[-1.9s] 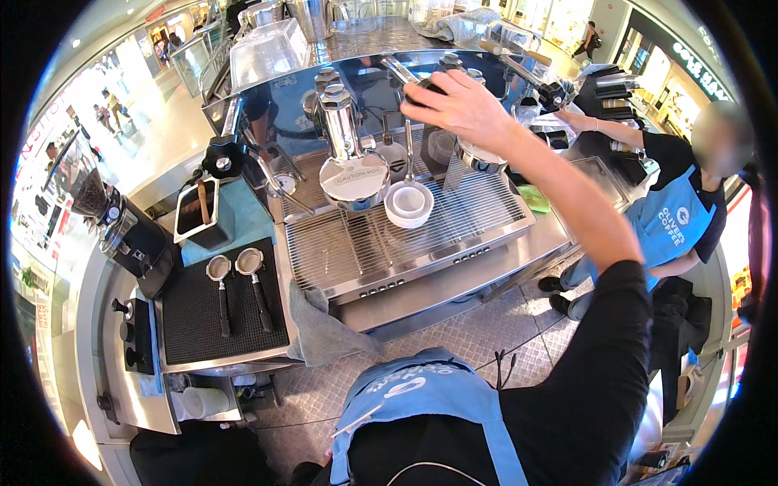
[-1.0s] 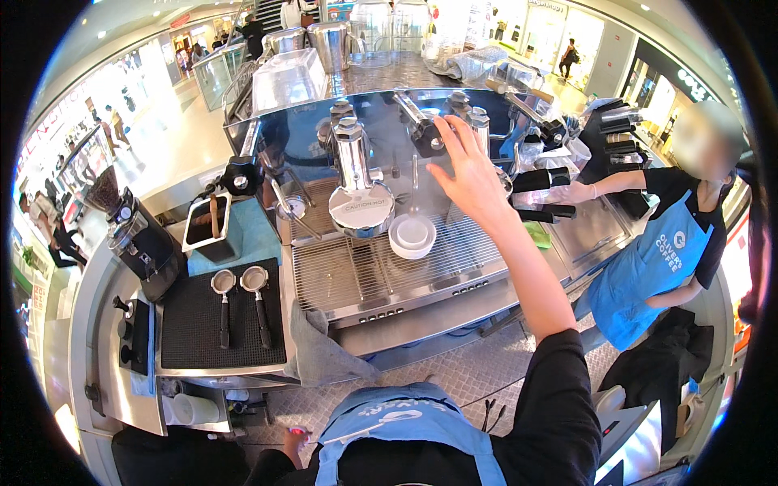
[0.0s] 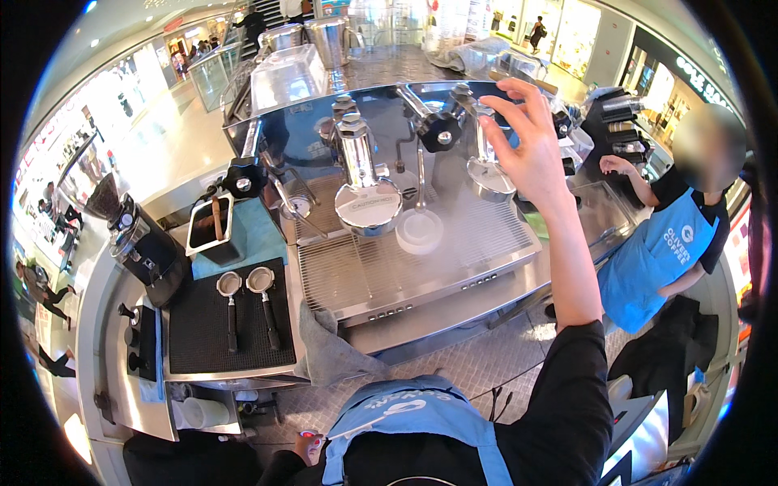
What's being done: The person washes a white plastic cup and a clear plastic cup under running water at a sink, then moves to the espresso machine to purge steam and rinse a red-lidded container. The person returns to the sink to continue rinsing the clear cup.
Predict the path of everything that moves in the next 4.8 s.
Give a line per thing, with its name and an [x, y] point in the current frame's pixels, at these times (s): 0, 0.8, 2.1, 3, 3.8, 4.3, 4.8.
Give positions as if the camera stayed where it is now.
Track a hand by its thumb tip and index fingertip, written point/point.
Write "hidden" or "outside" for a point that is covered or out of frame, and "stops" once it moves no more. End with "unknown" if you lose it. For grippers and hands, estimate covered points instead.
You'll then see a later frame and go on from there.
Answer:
white cap with red nozzle: [312, 445] [310, 448] [329, 467] [303, 441] [303, 434] [298, 433] [306, 381]
left hand: [322, 437]/[308, 433] [318, 435]/[303, 434] [344, 467]/[319, 463] [314, 436]/[294, 434] [312, 430]/[291, 425] [313, 427]/[294, 423] [328, 395]/[289, 374]
right hand: [485, 123]/[488, 104] [472, 129]/[476, 112] [638, 212]/[635, 205] [428, 148]/[449, 112] [417, 132]/[452, 117] [457, 250]/[457, 241] [368, 376]/[371, 381]

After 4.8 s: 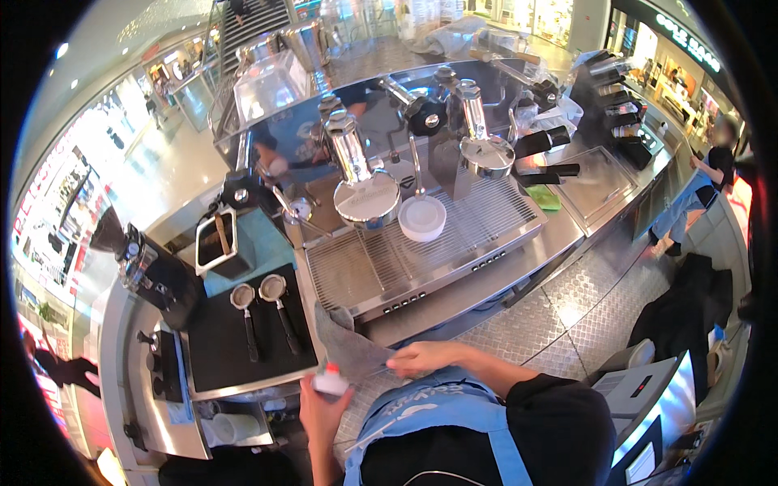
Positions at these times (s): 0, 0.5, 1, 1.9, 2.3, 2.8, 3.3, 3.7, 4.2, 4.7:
white cap with red nozzle: [329, 382] [461, 276] [477, 231] [462, 216] [470, 215] [468, 207] [455, 209] [450, 215] [441, 207] [432, 200]
round white plastic lid: [422, 217] [422, 217] [422, 217] [422, 217] [422, 217] [422, 217] [422, 217] [413, 225] stops
left hand: [353, 393]/[312, 377] [434, 368]/[419, 333] [350, 435]/[348, 435] [353, 441]/[357, 441] [367, 450]/[364, 449] [355, 442]/[356, 443] stops
right hand: [389, 368]/[393, 373] [460, 284]/[466, 257] [495, 223]/[481, 220] [472, 212]/[476, 205] [484, 211]/[489, 207] [480, 214]/[482, 210] [460, 219]/[469, 206] [460, 224]/[465, 208] [452, 212]/[457, 200] [443, 202]/[444, 189]

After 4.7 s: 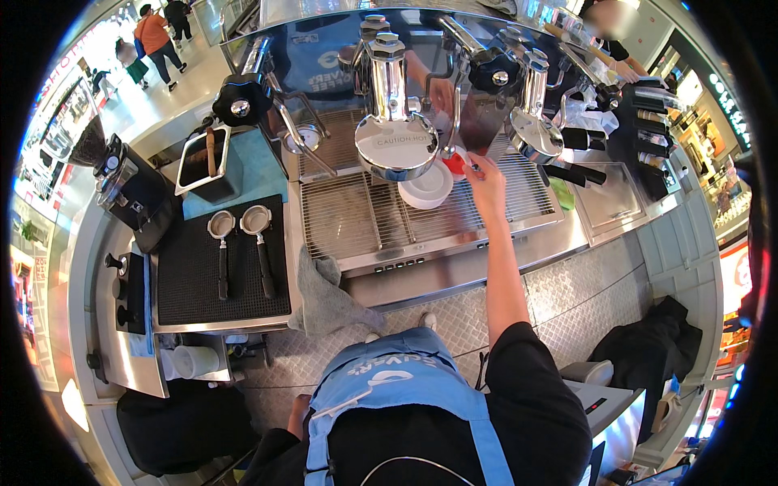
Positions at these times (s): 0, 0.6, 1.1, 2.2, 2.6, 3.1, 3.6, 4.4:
white cap with red nozzle: [453, 162] [451, 176] [440, 184] [505, 280] [523, 386] [478, 410] [481, 409] [339, 334]
round white plastic lid: [425, 185] [421, 195] [404, 206] stops
small translucent white cap: hidden hidden hidden hidden hidden outside outside [450, 187]
left hand: [312, 394]/[313, 393] [314, 393]/[316, 392] [314, 397]/[316, 391] [476, 273]/[493, 286] [517, 370]/[526, 381] [483, 401]/[483, 412] [483, 393]/[486, 406] [315, 324]/[334, 308]
right hand: [466, 167]/[470, 154] [464, 180]/[468, 167] [453, 190]/[457, 175] [520, 293]/[520, 284] [523, 411]/[532, 405] outside outside [444, 198]/[456, 181]

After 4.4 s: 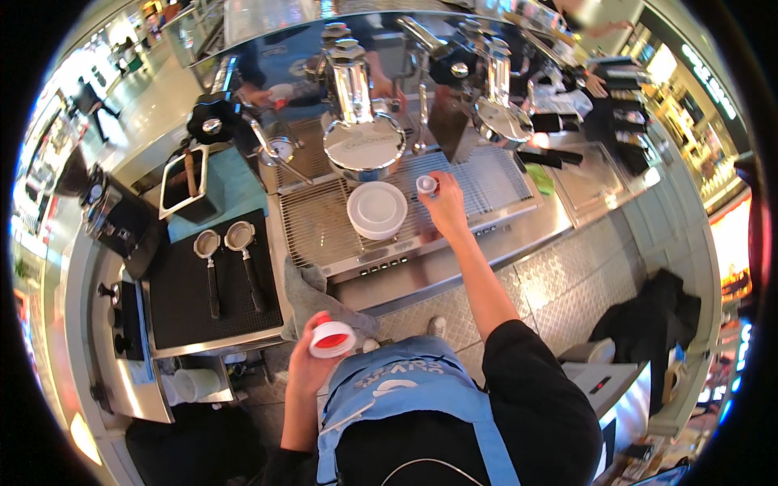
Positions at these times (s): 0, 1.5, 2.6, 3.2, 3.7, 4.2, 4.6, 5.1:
white cap with red nozzle: [332, 340] [288, 339] [286, 331] [280, 327] [345, 313] [409, 279] [449, 212] [434, 183]
left hand: [307, 333]/[324, 315] [257, 335]/[274, 315] [256, 326]/[274, 308] [251, 322]/[270, 304] [316, 306]/[341, 287] [384, 264]/[415, 262] [405, 267]/[423, 265] [371, 297]/[389, 291]
right hand: [422, 196]/[432, 178] [443, 89]/[447, 37] [476, 180]/[487, 161] [471, 39]/[487, 70] [419, 72]/[466, 55] [401, 302]/[412, 235] [439, 231]/[457, 184] [423, 197]/[443, 162]

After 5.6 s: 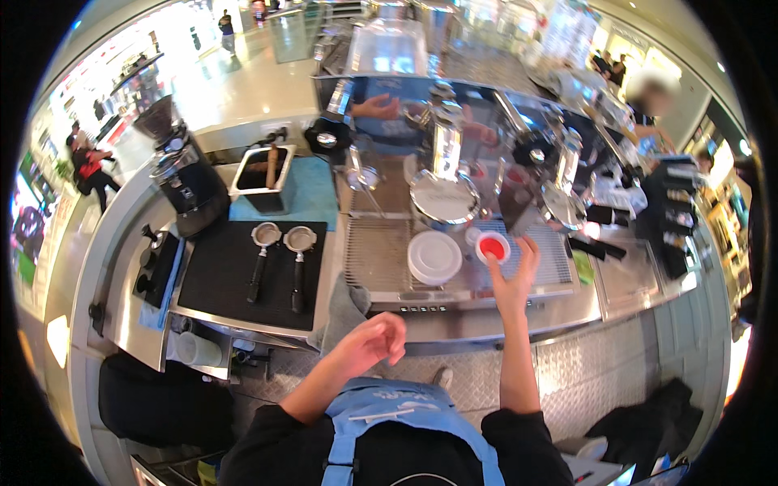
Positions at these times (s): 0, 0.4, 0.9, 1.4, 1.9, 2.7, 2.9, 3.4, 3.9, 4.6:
right hand: [492, 258]/[519, 241] [530, 282]/[541, 256] [450, 335]/[446, 307] [194, 437]/[176, 421] [133, 442]/[120, 433] outside outside outside outside outside

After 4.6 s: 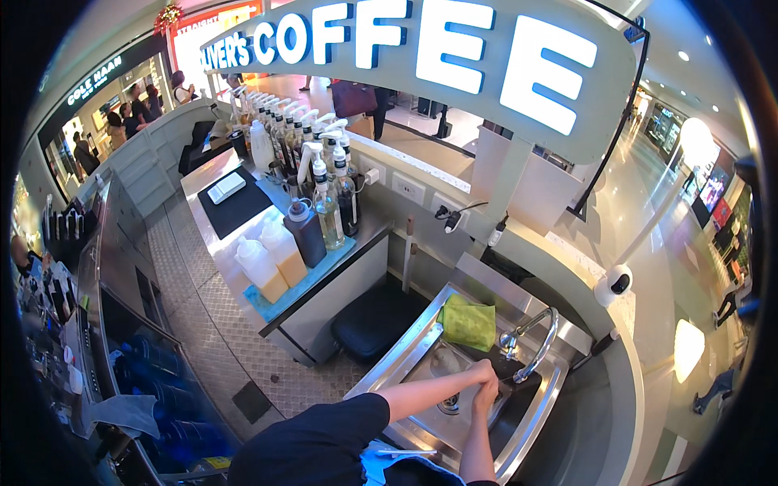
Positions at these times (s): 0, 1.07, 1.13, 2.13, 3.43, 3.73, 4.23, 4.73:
clear plastic cup: [459, 397] [464, 423] [462, 426] [469, 405] [452, 398] [456, 406] [461, 393] [464, 396]
left hand: [493, 373]/[486, 378] [488, 397]/[486, 396] [490, 398]/[488, 398] [486, 375]/[480, 377] [475, 380]/[477, 358] [476, 398]/[482, 392] [486, 375]/[482, 375] [485, 379]/[485, 360]
right hand: [490, 375]/[488, 371] [472, 406]/[495, 386] [470, 404]/[494, 385] [461, 394]/[491, 374] [482, 379]/[490, 374] [489, 395]/[470, 390] [484, 391]/[471, 383] [492, 382]/[500, 382]

